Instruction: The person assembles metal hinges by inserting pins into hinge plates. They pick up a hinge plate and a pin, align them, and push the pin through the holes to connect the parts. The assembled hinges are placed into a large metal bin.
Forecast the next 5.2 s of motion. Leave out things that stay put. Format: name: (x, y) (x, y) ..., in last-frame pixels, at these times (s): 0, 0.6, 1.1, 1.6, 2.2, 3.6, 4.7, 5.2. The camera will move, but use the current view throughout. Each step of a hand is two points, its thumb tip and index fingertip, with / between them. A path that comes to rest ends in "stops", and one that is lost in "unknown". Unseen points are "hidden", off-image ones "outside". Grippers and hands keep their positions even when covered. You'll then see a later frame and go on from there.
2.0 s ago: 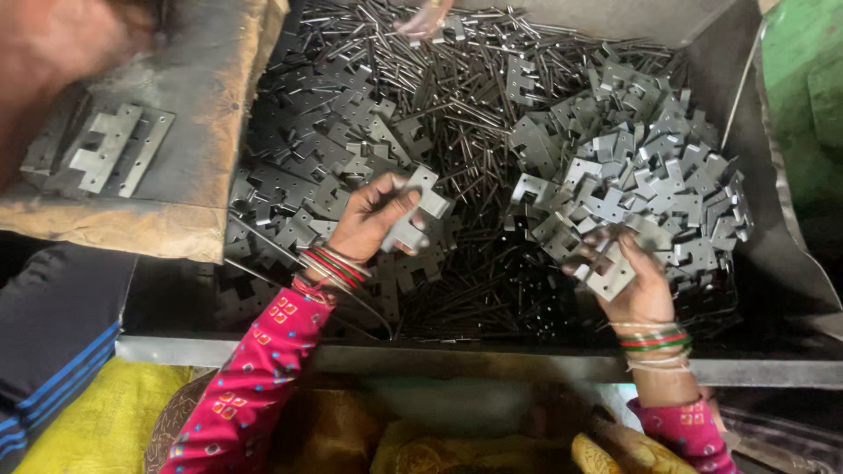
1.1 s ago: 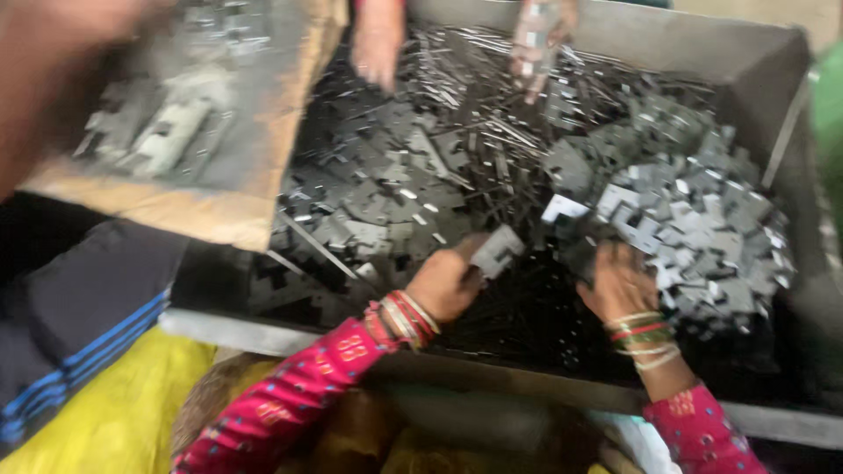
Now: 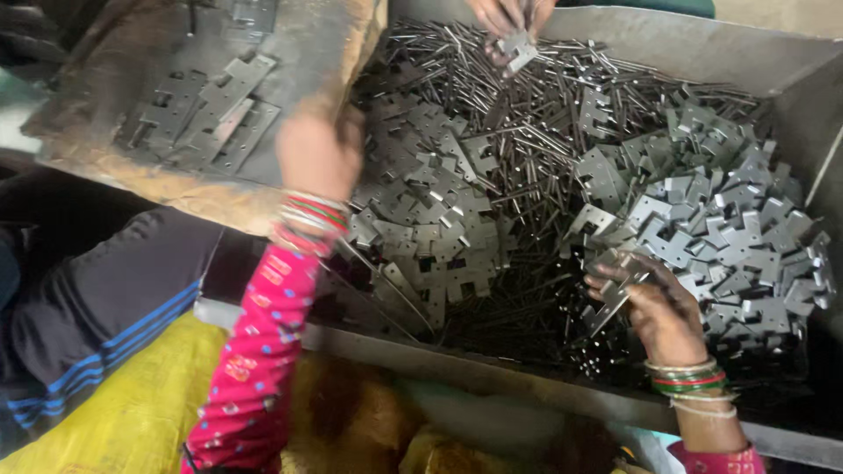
steel hinge plate: (618, 298) (573, 248) (576, 249) (532, 284) (389, 117) (224, 139) hidden hidden
steel hinge plate: hidden (449, 191) (429, 187) (524, 278) (385, 118) (207, 138) hidden hidden
steel hinge plate: hidden hidden hidden hidden (642, 277) (524, 300) (520, 285) (608, 294)
steel hinge plate: hidden hidden hidden hidden hidden (437, 211) (456, 231) (490, 238)
left hand: (347, 125)/(341, 114) (460, 235)/(465, 226) (417, 175)/(425, 184) (523, 305)/(520, 267) (349, 168)/(354, 144) (450, 255)/(453, 235) (456, 216)/(460, 208) (491, 239)/(491, 221)
right hand: (642, 290)/(629, 255) (555, 257)/(559, 258) (573, 251)/(573, 252) (543, 274)/(528, 268) (630, 283)/(644, 273) (542, 313)/(531, 289) (540, 306)/(536, 280) (596, 272)/(576, 263)

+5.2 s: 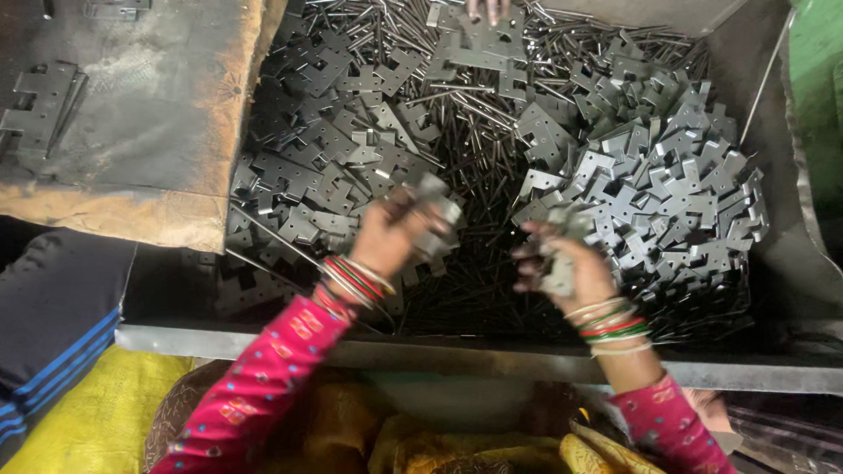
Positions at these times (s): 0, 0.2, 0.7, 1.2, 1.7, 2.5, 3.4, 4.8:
steel hinge plate: (561, 255) (489, 252) (162, 77) (134, 135) (134, 135) (134, 135) hidden hidden
steel hinge plate: (436, 213) (479, 248) (156, 78) (107, 134) (107, 134) (107, 134) hidden hidden
steel hinge plate: hidden hidden (548, 254) (558, 277) (482, 277) (562, 267) (420, 175) (124, 141)
steel hinge plate: hidden hidden hidden hidden (361, 191) (417, 208) (415, 175) (101, 138)
steel hinge plate: hidden hidden hidden (530, 231) (530, 231) (530, 231) (540, 216) (460, 289)
left hand: (435, 215)/(434, 195) (479, 280)/(471, 234) (161, 128)/(133, 74) (381, 227)/(376, 222) (387, 226)/(379, 204) (413, 194)/(424, 185) (385, 216)/(391, 183) (406, 224)/(406, 200)
right hand: (546, 236)/(527, 228) (486, 257)/(481, 247) (537, 268)/(555, 254) (566, 263)/(560, 258) (492, 292)/(490, 283) (551, 240)/(534, 235) (568, 233)/(576, 233) (485, 302)/(468, 278)

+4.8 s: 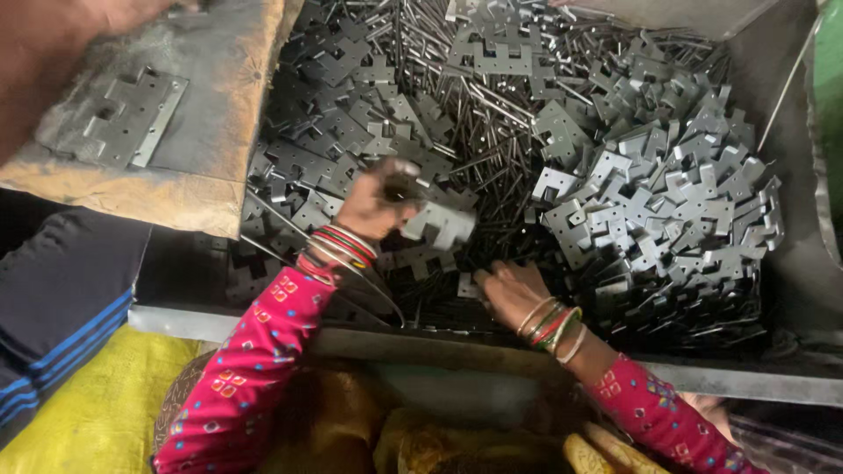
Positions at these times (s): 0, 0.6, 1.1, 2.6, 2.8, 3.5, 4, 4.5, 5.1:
steel hinge plate: (470, 286) (582, 252) (473, 230) (120, 89) hidden hidden hidden hidden hidden
steel hinge plate: (437, 220) (430, 193) (468, 221) (90, 85) hidden hidden hidden hidden hidden
steel hinge plate: hidden hidden hidden (626, 257) (527, 242) (569, 260) (454, 196) (191, 87) (174, 116)
steel hinge plate: hidden hidden hidden (422, 231) (442, 254) (465, 217) (448, 192) (181, 85) (150, 112)
steel hinge plate: hidden hidden hidden hidden hidden hidden (607, 173) (659, 197) (636, 245)
left hand: (421, 218)/(422, 194) (398, 165)/(415, 168) (454, 237)/(462, 214) (419, 247)/(419, 239) (422, 261)/(417, 243) (460, 231)/(467, 209) (424, 218)/(429, 181) (193, 113)/(153, 67) (442, 247)/(443, 241)
right hand: (495, 300)/(478, 275) (583, 230)/(554, 222) (505, 265)/(516, 231) (651, 219)/(633, 216) (533, 249)/(532, 238) (562, 243)/(544, 236) (580, 200)/(593, 177) (704, 196)/(694, 204) (669, 212)/(625, 207)

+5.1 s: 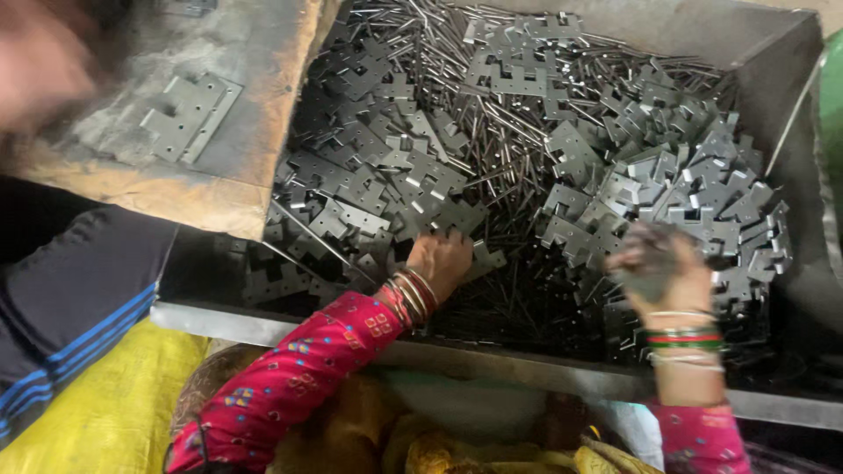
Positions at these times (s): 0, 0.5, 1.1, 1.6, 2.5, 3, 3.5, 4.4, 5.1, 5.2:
steel hinge plate: (648, 261) (521, 246) (499, 252) (244, 63) (189, 122) (189, 122) (189, 122) hidden hidden hidden
steel hinge plate: (454, 224) (450, 219) (489, 254) (238, 65) (171, 118) (171, 118) (171, 118) hidden hidden hidden
steel hinge plate: hidden hidden (571, 239) (560, 213) (578, 248) (571, 215) (502, 253) (345, 103) (190, 114) (190, 114)
steel hinge plate: hidden hidden hidden hidden (445, 189) (423, 193) (485, 256) (340, 105) (168, 111) (168, 111)
steel hinge plate: hidden hidden hidden hidden hidden hidden hidden (621, 228) (681, 256) (654, 268)
left hand: (455, 256)/(456, 251) (445, 238)/(447, 218) (495, 274)/(490, 245) (230, 110)/(223, 80) (461, 212)/(467, 201) (385, 196)/(398, 163) (491, 271)/(485, 238) (302, 158)/(305, 114) (424, 237)/(439, 223) (430, 241)/(438, 233)
right hand: (682, 228)/(638, 222) (509, 264)/(517, 260) (506, 259)/(501, 243) (560, 239)/(566, 216) (577, 229)/(567, 222) (559, 229)/(564, 219) (520, 236)/(513, 234) (651, 210)/(648, 211) (781, 233)/(676, 219) (750, 217)/(644, 223)

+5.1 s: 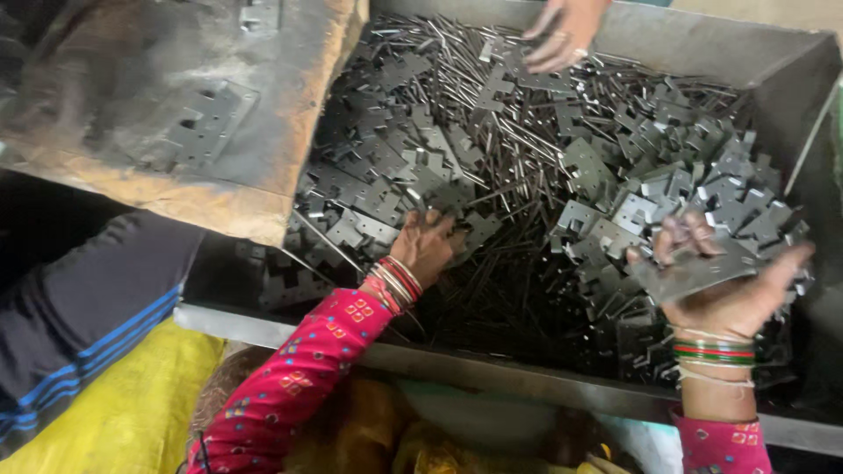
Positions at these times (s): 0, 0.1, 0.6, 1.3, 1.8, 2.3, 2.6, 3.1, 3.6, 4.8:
steel hinge plate: (695, 273) (668, 284) (491, 286) (569, 248) (584, 274) (398, 182) (188, 98) (196, 99) hidden hidden
steel hinge plate: hidden hidden (433, 219) (430, 220) (442, 209) (395, 167) (181, 95) (182, 99) hidden hidden
steel hinge plate: hidden hidden hidden hidden hidden hidden (604, 246) (600, 242) (609, 247) (589, 286)
steel hinge plate: hidden hidden (475, 236) (475, 236) (475, 236) (475, 236) (475, 236) (481, 231) (455, 219) (479, 236)
left hand: (438, 248)/(453, 235) (443, 252)/(451, 244) (435, 271)/(453, 241) (429, 243)/(427, 225) (443, 213)/(440, 200) (356, 210)/(369, 188) (194, 118)/(158, 73) (465, 240)/(467, 222) (443, 220)/(446, 210) (480, 245)/(480, 223)
right hand: (798, 251)/(690, 235) (766, 235)/(658, 239) (492, 300)/(503, 287) (583, 248)/(586, 241) (574, 260)/(554, 249) (545, 284)/(550, 262) (610, 293)/(606, 268) (591, 273)/(602, 254) (612, 256)/(614, 243) (584, 254)/(572, 249)

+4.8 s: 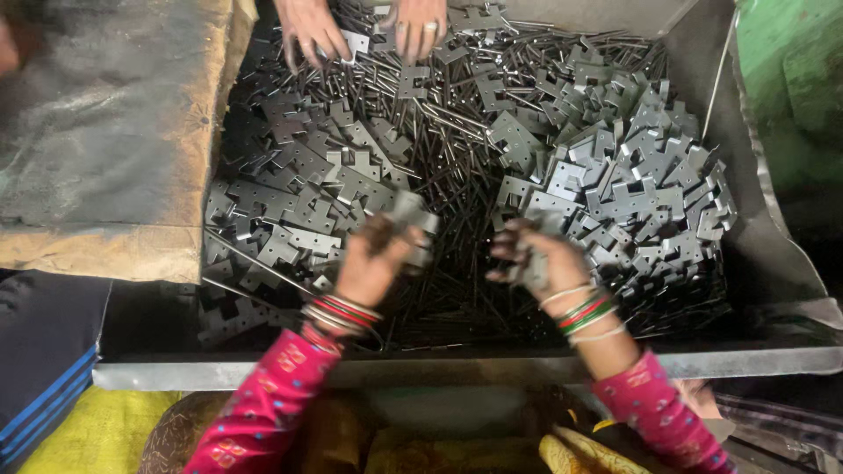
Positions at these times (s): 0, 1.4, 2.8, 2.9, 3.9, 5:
steel hinge plate: (535, 257) (26, 114) hidden hidden hidden hidden
steel hinge plate: (412, 228) (7, 118) hidden hidden hidden hidden
steel hinge plate: hidden (603, 233) (508, 241) (447, 242) (90, 165) (90, 165)
steel hinge plate: hidden (318, 180) (380, 214) (433, 246) (64, 165) (64, 165)
steel hinge plate: hidden hidden hidden hidden (517, 206) (537, 190)
steel hinge plate: hidden hidden hidden hidden (338, 191) (354, 195)
left hand: (412, 238)/(409, 215) (323, 204)/(325, 209) (373, 206)/(390, 195) (434, 254)/(430, 233) (339, 226)/(340, 209) (349, 205)/(345, 182)
right hand: (518, 228)/(508, 225) (612, 208)/(608, 198) (491, 227)/(476, 218) (458, 231)/(447, 224) (520, 206)/(529, 200) (523, 196)/(538, 192)

